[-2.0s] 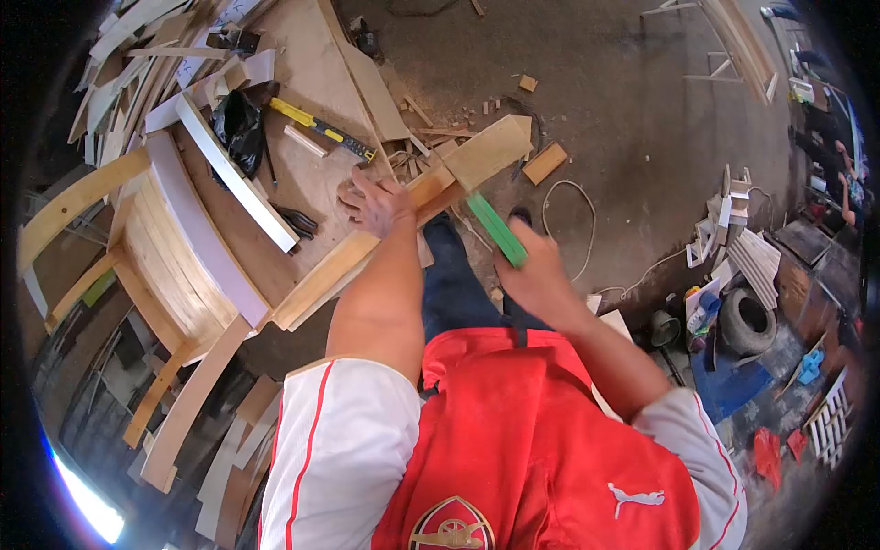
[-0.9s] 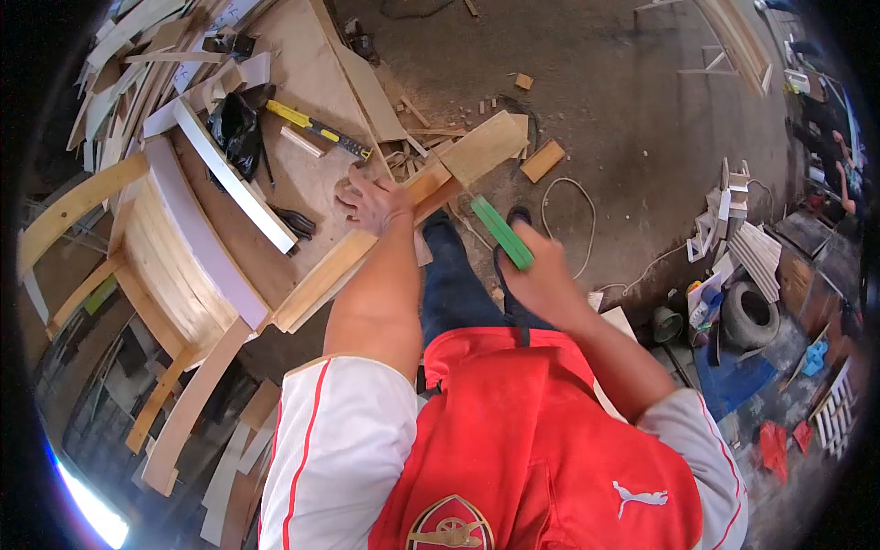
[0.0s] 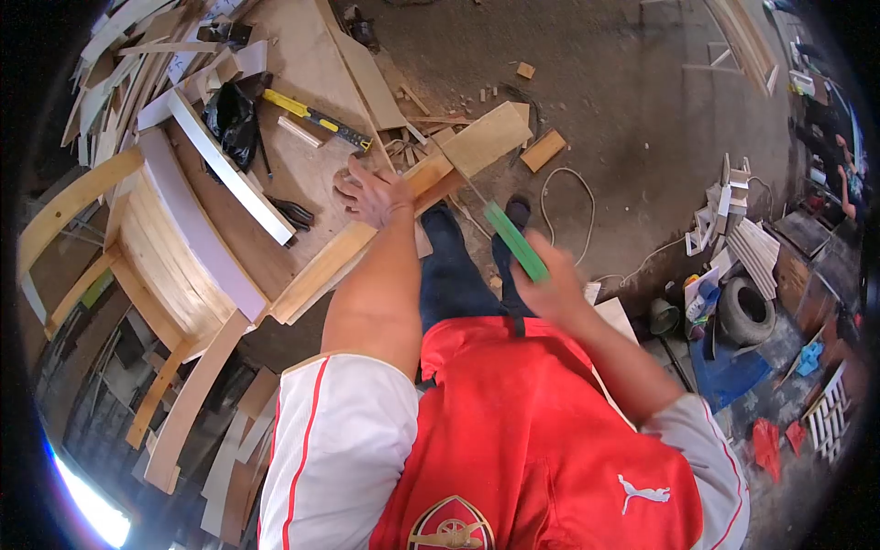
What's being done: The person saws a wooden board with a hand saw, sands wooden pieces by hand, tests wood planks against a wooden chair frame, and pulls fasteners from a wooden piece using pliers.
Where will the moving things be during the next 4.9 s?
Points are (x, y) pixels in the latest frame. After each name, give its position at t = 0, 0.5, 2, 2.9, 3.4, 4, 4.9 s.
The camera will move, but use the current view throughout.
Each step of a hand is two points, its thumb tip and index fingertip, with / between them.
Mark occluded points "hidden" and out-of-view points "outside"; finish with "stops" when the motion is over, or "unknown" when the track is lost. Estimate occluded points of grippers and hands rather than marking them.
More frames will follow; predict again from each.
hand saw with green handle: (483, 202) (464, 179) (516, 205) (400, 153) (271, 140) (276, 109) (256, 111)
wide wooden plank: (357, 238) (361, 236) (360, 234) (333, 259) (301, 265) (268, 281) (270, 289)
left hand: (378, 172)/(350, 159) (376, 172)/(348, 160) (378, 169)/(351, 157) (394, 241)/(346, 214) (309, 259)/(292, 235) (242, 277)/(263, 262) (268, 267)/(290, 251)
right hand: (514, 264)/(518, 247) (501, 243)/(511, 235) (530, 259)/(540, 252) (426, 267)/(437, 261) (302, 258)/(282, 248) (307, 194)/(285, 183) (179, 247)/(177, 237)

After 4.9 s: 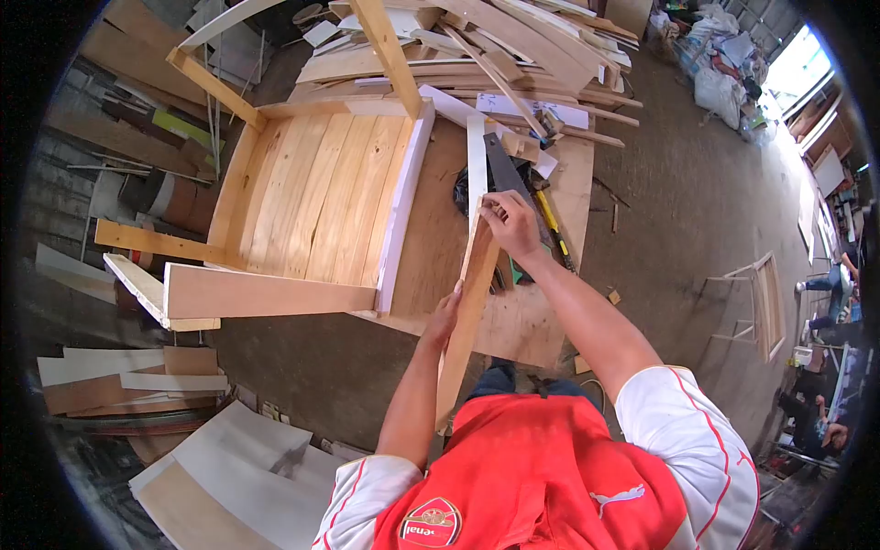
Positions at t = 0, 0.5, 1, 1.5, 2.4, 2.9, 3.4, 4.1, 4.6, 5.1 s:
wide wooden plank: (470, 302) (476, 298) (526, 280) (551, 263) (476, 254) (361, 268) (266, 240) (256, 150) (245, 167) (250, 163)
narrow wooden plank: hidden hidden (501, 223) (520, 217) (494, 262) stops
left hand: (459, 289)/(471, 294) (462, 287)/(471, 289) (491, 252)/(482, 255) (522, 224)/(506, 215) (385, 409)/(359, 397) (316, 430)/(306, 416) (243, 402)/(240, 396) (218, 311)/(178, 327) (209, 303)/(175, 329) (208, 312)/(182, 339)
right hand: (485, 209)/(489, 204) (502, 237)/(524, 224) (528, 244)/(556, 232) (564, 222)/(586, 222) (523, 83)/(514, 108) (407, 75)/(454, 51) (317, 46)/(337, 41) (303, 13)/(319, 6) (294, 17)/(312, 15) (304, 19)/(339, 5)

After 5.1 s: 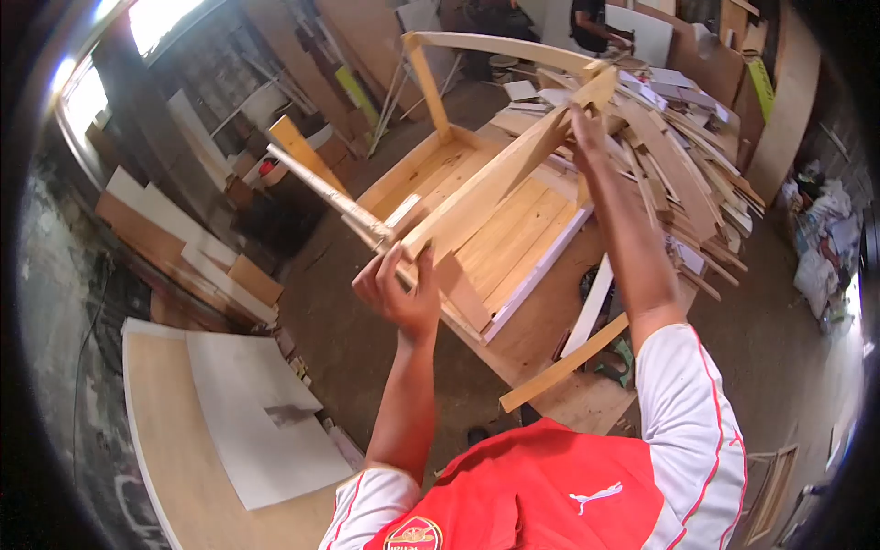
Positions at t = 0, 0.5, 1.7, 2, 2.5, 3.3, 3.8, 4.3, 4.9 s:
wide wooden plank: (502, 176) (582, 279) (537, 386) (543, 393) (564, 466) (707, 491) (802, 440) (812, 420) (812, 341)
small folded brown sandpaper: hidden hidden hidden hidden (602, 391) (761, 458) (838, 397) (844, 371) (829, 295)
left hand: (425, 248)/(400, 250) (479, 366)/(464, 352) (552, 360)/(537, 358) (557, 364)/(541, 362) (579, 438)/(566, 430) (717, 474)/(721, 453) (816, 412)/(812, 395) (824, 382)/(818, 367) (812, 313)/(801, 298)
right hand: (563, 98)/(582, 98) (576, 256)/(646, 232) (552, 347)/(553, 336) (555, 345)/(555, 341) (598, 397)/(591, 397) (754, 473)/(762, 459) (831, 410)/(841, 397) (841, 383)/(847, 370) (829, 306)/(830, 293)

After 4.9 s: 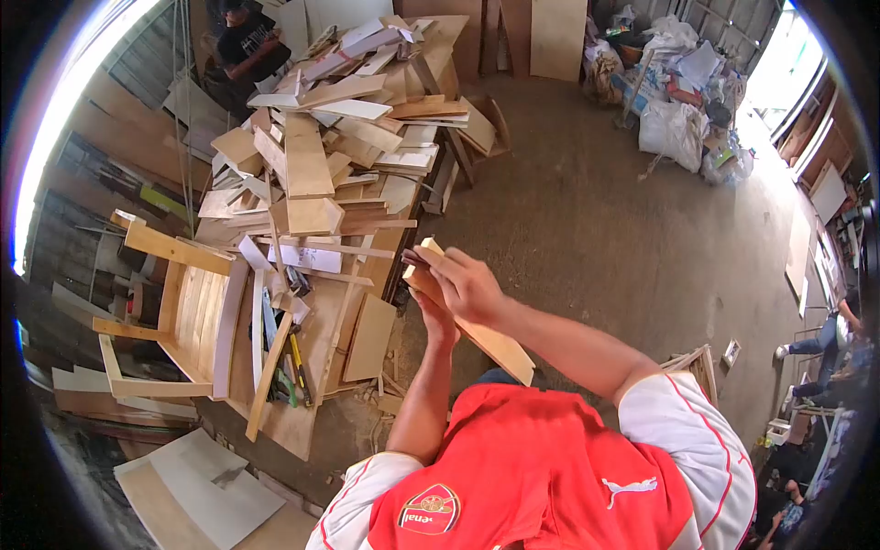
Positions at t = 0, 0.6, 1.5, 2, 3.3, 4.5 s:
wide wooden plank: (470, 319) (450, 246) (446, 201) (411, 208) (368, 174) (352, 228)
long pale wooden plank: (369, 135) (369, 135) (369, 135) (369, 135) (365, 132) (314, 151)
small folded brown sandpaper: (415, 258) (402, 178) (389, 154) (339, 177) hidden hidden
left hand: (407, 294)/(421, 260) (397, 239)/(399, 215) (396, 209)/(380, 201) (354, 222)/(347, 213) (335, 173)/(352, 174) (282, 234)/(297, 218)
right hand: (438, 270)/(423, 251) (416, 187)/(404, 166) (411, 162)/(384, 148) (356, 171)/(335, 165) (380, 149)/(387, 125) (439, 160)/(410, 151)

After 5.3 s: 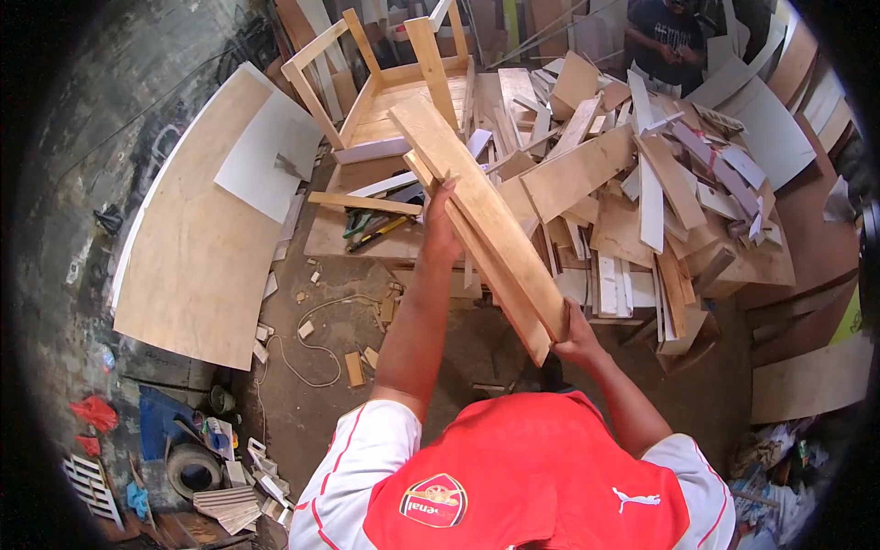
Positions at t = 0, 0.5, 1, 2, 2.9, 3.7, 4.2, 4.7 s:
wide wooden plank: (478, 261) (483, 231) (469, 225) (480, 237) (506, 238) (455, 243) (383, 290) (328, 293)
long pale wooden plank: (484, 213) (492, 206) (467, 193) (490, 197) (521, 219) (454, 222) (358, 278) (303, 276)
left hand: (443, 180)/(458, 171) (394, 131)/(416, 119) (393, 145)/(425, 131) (402, 135)/(441, 123) (391, 117)/(422, 105) (334, 185)/(372, 151) (300, 260)/(317, 230) (263, 257)/(260, 244)
right hand: (552, 345)/(562, 298) (552, 301)/(552, 245) (542, 310)/(546, 253) (558, 326)/(568, 284) (585, 300)/(574, 279) (552, 324)/(554, 266) (489, 349)/(485, 301) (434, 343)/(423, 305)

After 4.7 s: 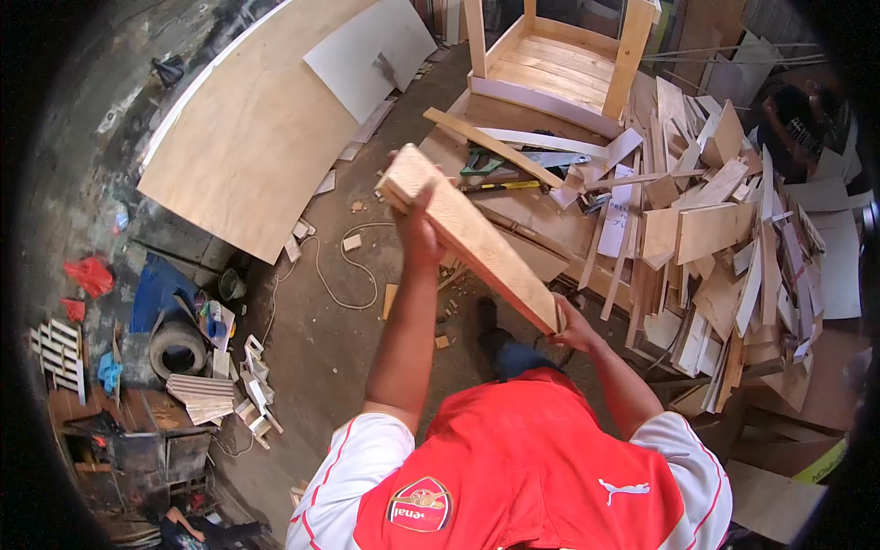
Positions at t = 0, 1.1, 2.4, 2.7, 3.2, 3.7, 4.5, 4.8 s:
wide wooden plank: (470, 253) (409, 74) (483, 29) (484, 23) (487, 31) (487, 33) (485, 18) (505, 33)
long pale wooden plank: (478, 236) (469, 44) outside outside outside outside outside (559, 12)
left hand: (423, 185)/(411, 160) (402, 33)/(411, 30) outside outside outside outside outside outside
right hand: (547, 343)/(548, 297) (538, 96)/(556, 64) (610, 10)/outside (615, 9)/outside (617, 9)/outside (616, 7)/outside (612, 40)/(621, 14) (604, 88)/(626, 64)

